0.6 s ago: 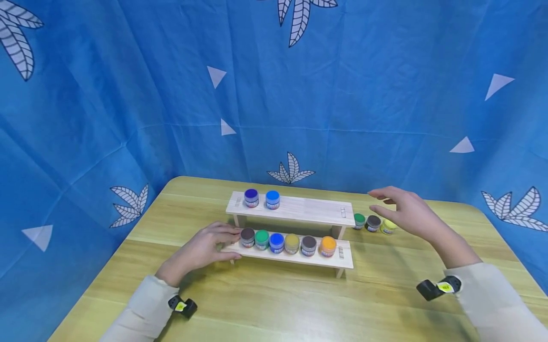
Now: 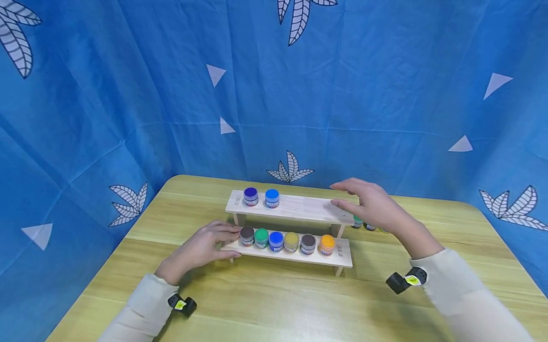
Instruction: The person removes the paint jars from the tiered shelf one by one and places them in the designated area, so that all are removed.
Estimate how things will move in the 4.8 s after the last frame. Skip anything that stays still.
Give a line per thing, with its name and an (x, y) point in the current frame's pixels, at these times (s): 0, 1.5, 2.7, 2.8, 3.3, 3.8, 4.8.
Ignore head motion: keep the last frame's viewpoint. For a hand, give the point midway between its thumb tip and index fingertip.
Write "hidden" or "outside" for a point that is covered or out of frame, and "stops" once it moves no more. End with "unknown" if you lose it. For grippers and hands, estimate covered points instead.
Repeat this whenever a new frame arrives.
light blue paint jar: (272, 199) (272, 198) (301, 198) (305, 199) (323, 199) (345, 199) (392, 211)
right hand: (332, 196) (271, 194) (298, 196) (300, 196) (318, 197) (341, 196) (387, 206)

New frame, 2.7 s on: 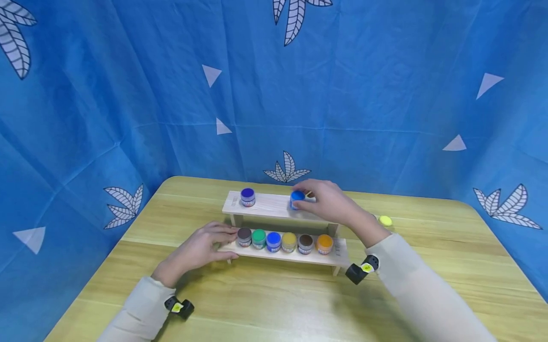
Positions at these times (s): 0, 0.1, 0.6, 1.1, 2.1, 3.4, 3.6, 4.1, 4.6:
light blue paint jar: (297, 199) (301, 200) (319, 200) (341, 200) (388, 211) (401, 225) stops
right hand: (294, 197) (297, 197) (315, 198) (337, 197) (382, 206) (397, 220) (396, 220) (395, 215) (384, 207)

